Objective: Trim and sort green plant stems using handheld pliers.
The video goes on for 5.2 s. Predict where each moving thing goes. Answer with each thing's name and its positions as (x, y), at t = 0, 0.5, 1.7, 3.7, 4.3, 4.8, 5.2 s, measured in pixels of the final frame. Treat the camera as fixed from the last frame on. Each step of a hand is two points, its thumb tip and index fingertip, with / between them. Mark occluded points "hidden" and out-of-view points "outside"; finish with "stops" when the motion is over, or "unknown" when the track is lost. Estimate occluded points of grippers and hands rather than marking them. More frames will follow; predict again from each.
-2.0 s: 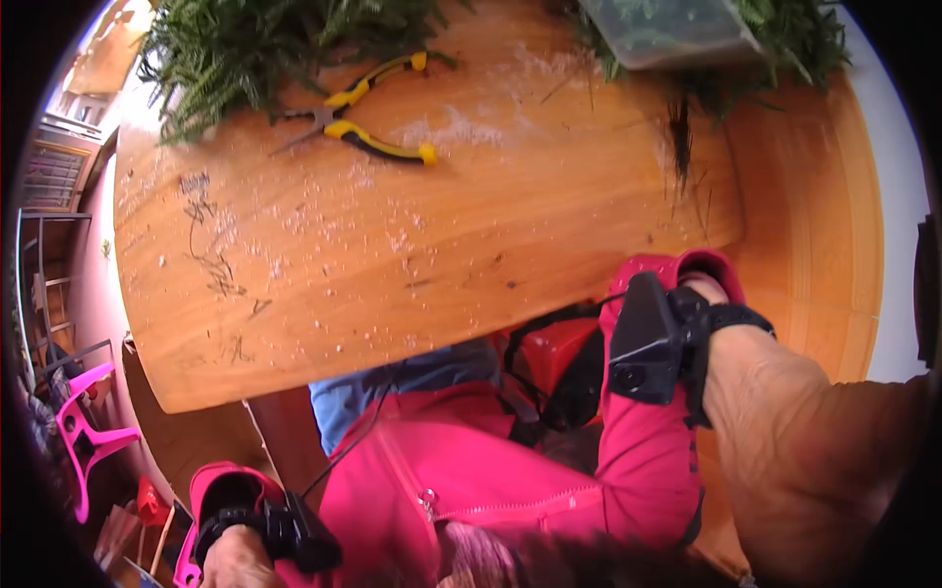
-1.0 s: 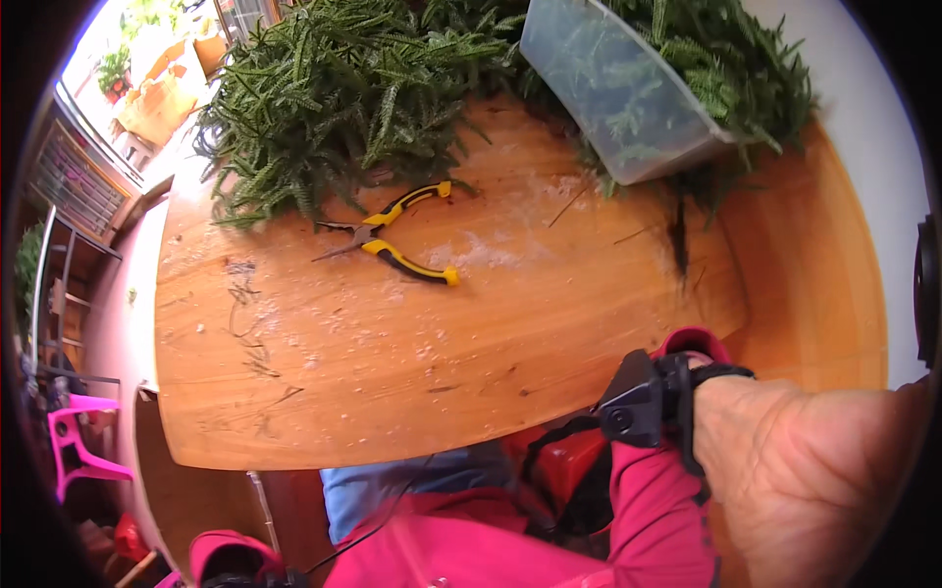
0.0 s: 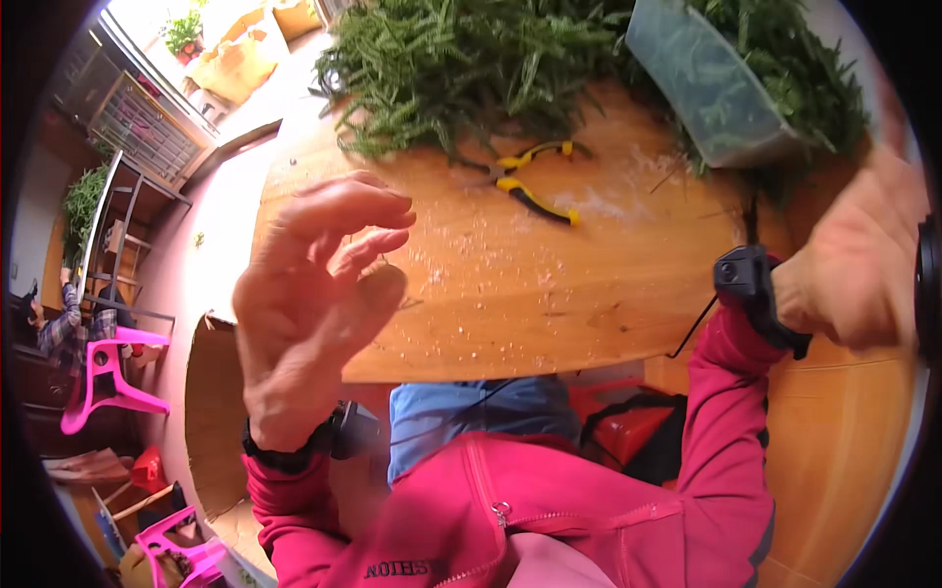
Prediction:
green branched plant sprig: hidden hidden (452, 123) (447, 114) (440, 122) (430, 110) (443, 118)
left hand: (374, 280)/(371, 191) (236, 358)/(300, 128) (384, 115)/(397, 101) (411, 124)/(417, 97) (406, 139)/(414, 102) (394, 135)/(397, 108) (393, 132)/(409, 108)
right hand: (833, 199)/(812, 115) (715, 83)/(687, 34) (471, 106)/(458, 72) (454, 89)/(460, 99) (446, 99)/(447, 97) (442, 87)/(440, 56) (463, 96)/(461, 78)

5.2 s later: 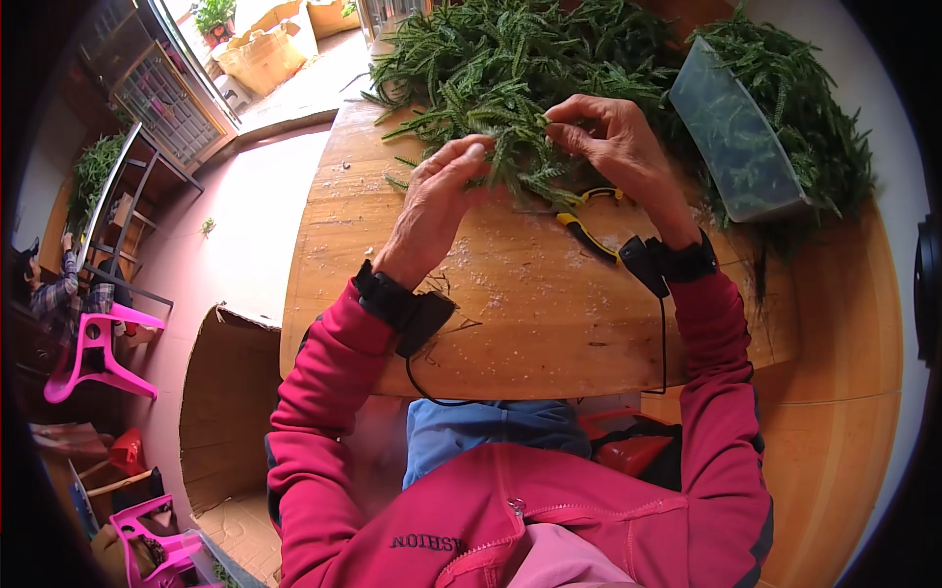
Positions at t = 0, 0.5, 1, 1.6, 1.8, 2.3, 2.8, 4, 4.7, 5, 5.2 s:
green branched plant sprig: (518, 147) (519, 146) (510, 147) (512, 157) (512, 164) (512, 176) (510, 194) (461, 159) (487, 166) (493, 164) (493, 159)
thin dark wire piece: hidden hidden hidden hidden hidden hidden hidden hidden (653, 145) (610, 148) (496, 182)
left hand: (477, 152)/(490, 132) (513, 162)/(528, 156) (485, 159)/(503, 156) (478, 160)/(493, 158) (478, 162)/(494, 161) (485, 166)/(492, 169) (483, 187)/(491, 184) (418, 161)/(429, 167) (455, 169)/(469, 174) (462, 169)/(477, 176) (470, 162)/(481, 170)
right hand: (546, 131)/(542, 113) (525, 155)/(524, 137) (555, 128)/(547, 87) (538, 150)/(527, 120) (537, 158)/(521, 138) (530, 159)/(518, 137) (518, 170)/(516, 162) (665, 150)/(661, 140) (660, 147)/(659, 134) (629, 154)/(609, 121) (549, 188)/(515, 163)

